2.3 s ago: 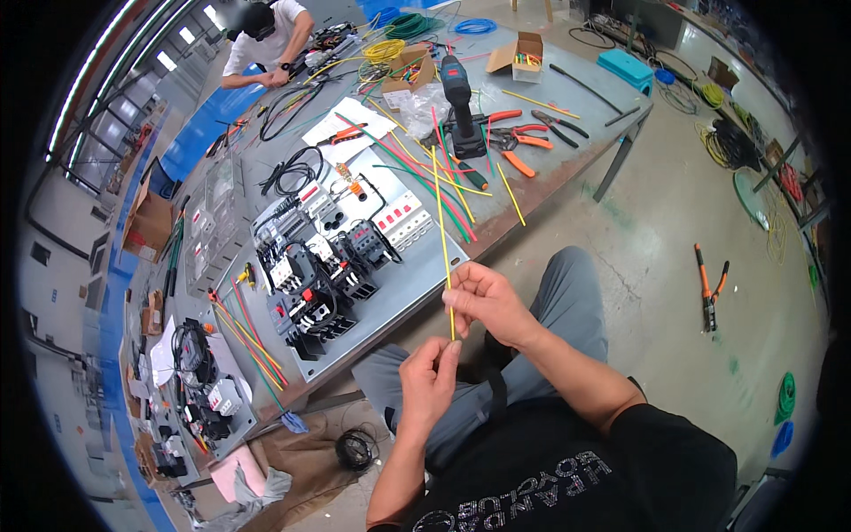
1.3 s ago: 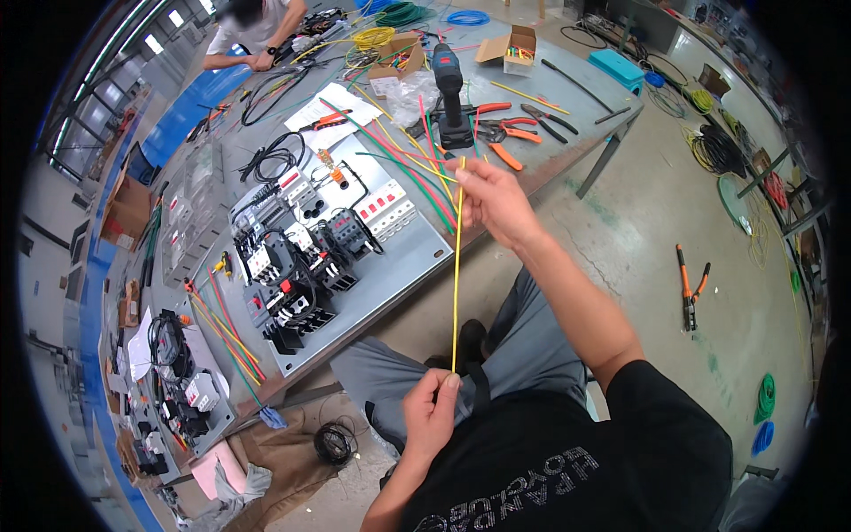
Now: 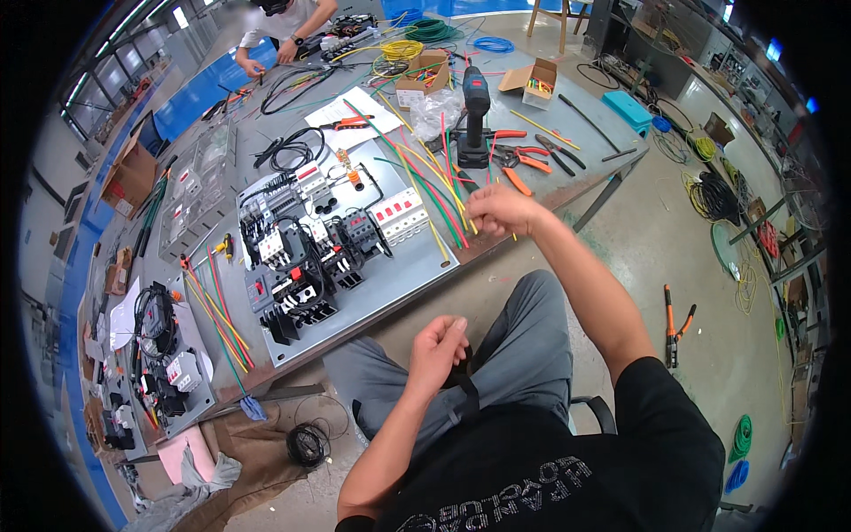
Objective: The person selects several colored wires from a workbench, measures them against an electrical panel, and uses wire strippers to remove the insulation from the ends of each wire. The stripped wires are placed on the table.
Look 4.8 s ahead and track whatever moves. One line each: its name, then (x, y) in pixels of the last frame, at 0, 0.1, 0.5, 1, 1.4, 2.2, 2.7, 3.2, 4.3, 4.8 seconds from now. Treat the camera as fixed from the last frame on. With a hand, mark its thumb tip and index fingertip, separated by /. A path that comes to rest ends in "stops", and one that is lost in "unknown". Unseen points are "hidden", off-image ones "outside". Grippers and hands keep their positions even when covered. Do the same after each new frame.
long yellow wire: (445, 182) (452, 215) (439, 238) (442, 233) (474, 258) (434, 241) (462, 246) (478, 287) (473, 286) (434, 214)
left hand: (461, 321)/(468, 326) (463, 305)/(469, 313) (452, 315)/(458, 331) (448, 329)/(449, 351) (466, 386)/(465, 405) (420, 352)/(441, 368) (432, 368)/(447, 391) (448, 405)/(461, 407) (462, 386)/(478, 385) (464, 358)/(475, 348)
right hand: (468, 216)/(476, 219) (464, 239)/(472, 241) (438, 301)/(443, 300) (433, 256)/(434, 262) (453, 171)/(458, 184) (427, 337)/(420, 327) (446, 268)/(437, 262) (481, 197)/(470, 192) (468, 221)/(456, 219) (434, 186)/(438, 190)

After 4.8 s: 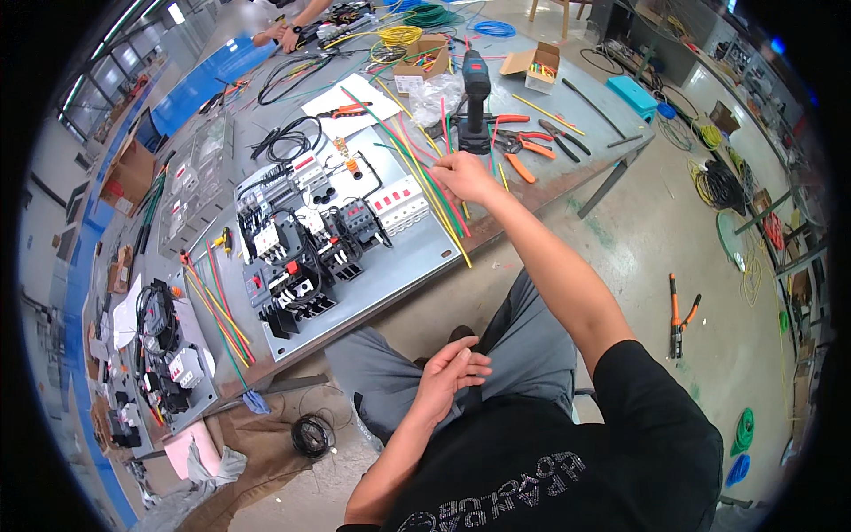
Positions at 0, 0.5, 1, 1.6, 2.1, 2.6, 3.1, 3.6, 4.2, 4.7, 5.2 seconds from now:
long green wire: (424, 168) (424, 168) (478, 185) (480, 231) (467, 221) (486, 248) (476, 279) (476, 290) (481, 276) (460, 290) (454, 210)
left hand: (466, 350)/(478, 339) (471, 331)/(480, 326) (483, 263)/(483, 253) (466, 306)/(469, 317) (454, 323)/(460, 333) (460, 369)/(465, 377) (463, 356)/(475, 353) (464, 360)/(479, 349) (464, 367)/(475, 372) (458, 343)/(473, 346) (468, 335)/(482, 328)
right hand: (437, 173)/(440, 178) (444, 176)/(450, 172) (469, 190)/(463, 181) (472, 266)/(473, 259) (450, 291)/(452, 287) (488, 178)/(483, 185) (484, 177)/(469, 184) (481, 169)/(467, 173) (493, 164)/(477, 170) (457, 257)/(447, 263) (451, 226)/(454, 222)

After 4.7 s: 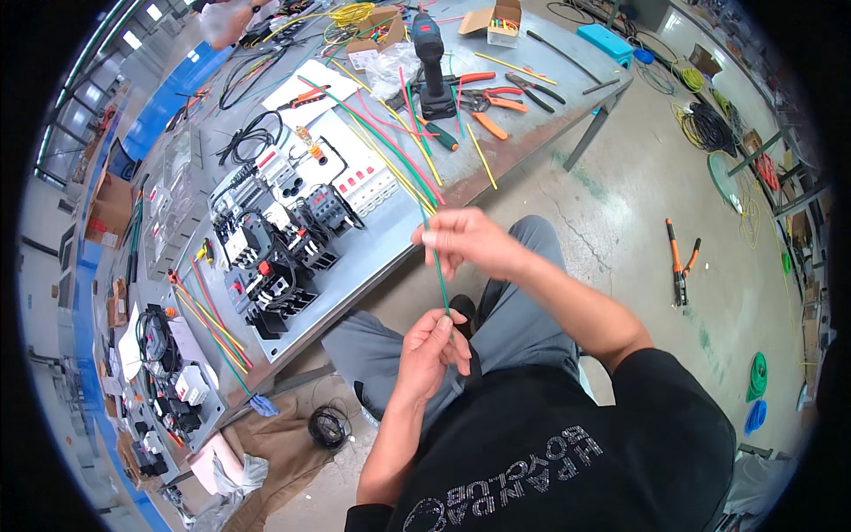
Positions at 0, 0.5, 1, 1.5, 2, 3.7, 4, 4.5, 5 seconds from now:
long green wire: (437, 263) (423, 179) (414, 167) stops
long red wire: (391, 125) (391, 125) (391, 125) (386, 115) (385, 204) (430, 234) (455, 252) (461, 263) (424, 277)
left hand: (444, 319)/(461, 320) (454, 308)/(470, 298) (462, 321)/(475, 312) (451, 314)/(464, 305) (422, 265)/(433, 260) (433, 331)/(440, 355) (448, 359)/(455, 382) (449, 361)/(462, 385) (424, 341)/(446, 364)
right hand: (428, 229)/(419, 236) (421, 197)/(424, 192) (434, 143)/(438, 136) (423, 125)/(428, 125) (422, 242)/(412, 245) (425, 230)/(419, 239) (445, 156)/(439, 167) (451, 142)/(439, 153) (421, 300)/(408, 294)

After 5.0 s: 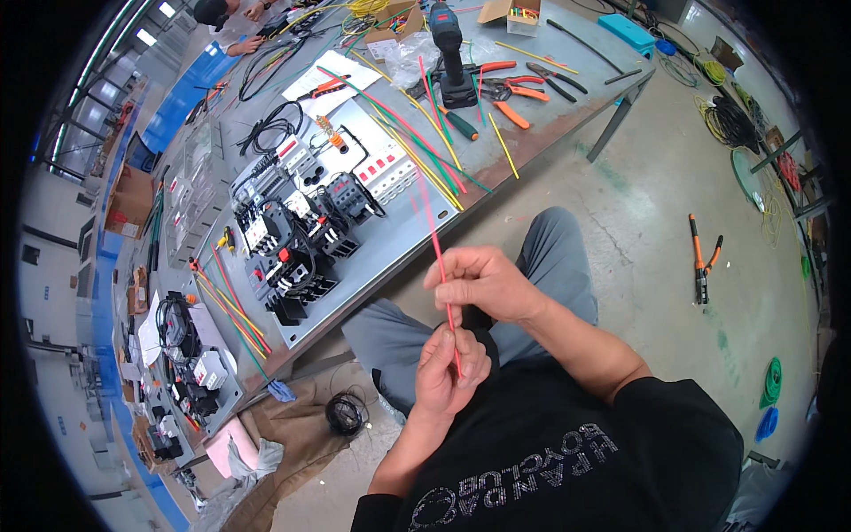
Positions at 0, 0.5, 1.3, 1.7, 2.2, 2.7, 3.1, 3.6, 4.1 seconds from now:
long red wire: (440, 266) (462, 265) (447, 278) (451, 275) (456, 251) (456, 255) (466, 258) (459, 264) (449, 247)
left hand: (440, 330)/(461, 353) (456, 355)/(471, 375) (450, 328)/(475, 348) (458, 350)/(477, 371) (465, 355)/(482, 362) (474, 339)/(477, 342) (479, 342)/(481, 346) (474, 333)/(477, 328) (462, 314)/(469, 304)
right hand: (438, 288)/(425, 282) (450, 137)/(440, 146) (432, 218)/(419, 231) (440, 204)/(419, 219) (449, 182)/(424, 193) (450, 239)/(437, 237) (459, 211)/(447, 210) (451, 214)/(438, 216) (450, 245)/(437, 240)

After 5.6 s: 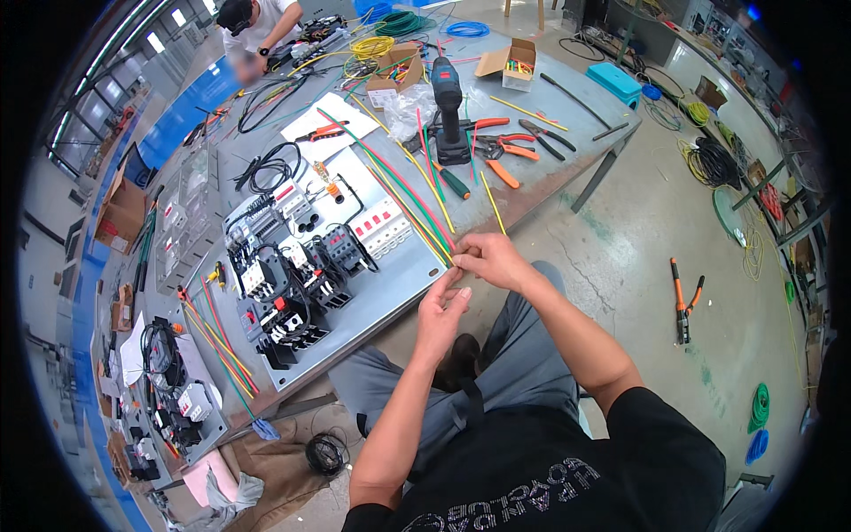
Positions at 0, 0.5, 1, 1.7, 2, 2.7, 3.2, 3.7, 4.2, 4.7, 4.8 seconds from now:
bunch of short yellow, green and red wires: (489, 196) (489, 196) (489, 196) (489, 196) (489, 196) (489, 196) (489, 196) (489, 196) (492, 188) (501, 210) (500, 210)
left hand: (466, 288)/(461, 270) (446, 349)/(447, 337) (394, 376)/(392, 368) (397, 380)/(393, 371) (397, 378)/(394, 369) (397, 379)/(393, 370) (397, 379)/(394, 370) (399, 378)/(394, 370) (400, 378)/(397, 370) (409, 376)/(406, 367) (421, 373)/(419, 363)
right hand: (457, 260)/(461, 256) (452, 229)/(459, 219) (452, 228)/(456, 211) (454, 266)/(448, 234) (447, 263)/(447, 238) (459, 228)/(463, 217) (468, 177)/(477, 174) (475, 163)/(481, 155) (486, 159)/(497, 164) (491, 201)/(503, 205) (496, 203)/(506, 206)

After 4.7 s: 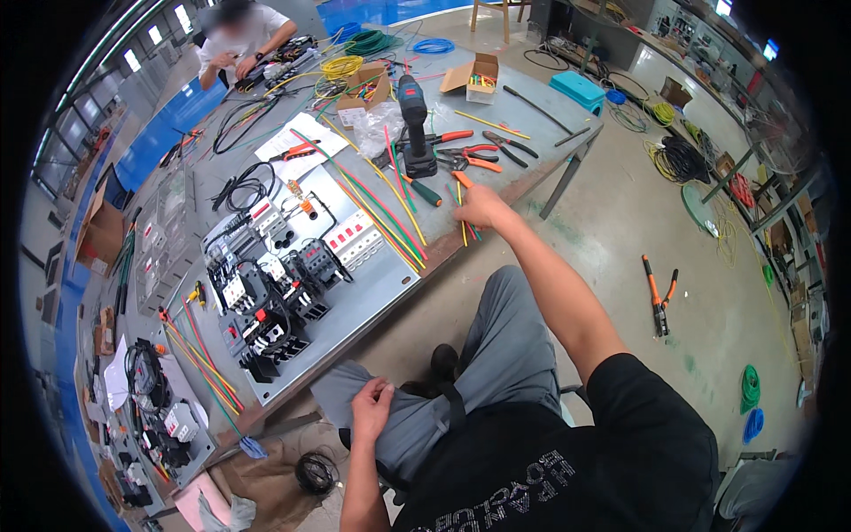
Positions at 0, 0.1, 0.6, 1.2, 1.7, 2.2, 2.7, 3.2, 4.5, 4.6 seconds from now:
bunch of short yellow, green and red wires: (467, 217) (462, 222) (468, 230) (419, 335) (465, 249) (460, 263) (435, 345) (375, 364) (417, 397) (414, 399)
orange-handled wire stripper: (461, 162) (461, 162) (461, 162) (461, 162) (461, 162) (461, 162) (461, 162) (467, 174) (431, 320) (428, 335)
left hand: (390, 386)/(386, 378) (402, 381)/(398, 372) (439, 367)/(437, 354) (410, 296)/(417, 292) (425, 263)/(433, 265) (443, 264)/(455, 267) (414, 335)/(425, 325) (373, 345)/(388, 335) (420, 370)/(423, 369) (416, 371)/(420, 366)
right hand: (458, 211)/(470, 215) (463, 212)/(473, 215) (453, 215)/(463, 213) (431, 323)/(438, 323) (497, 235)/(449, 254) (488, 220)/(489, 214) (492, 158)/(506, 141) (463, 187)/(476, 168) (429, 359)/(411, 333) (433, 368)/(414, 338)

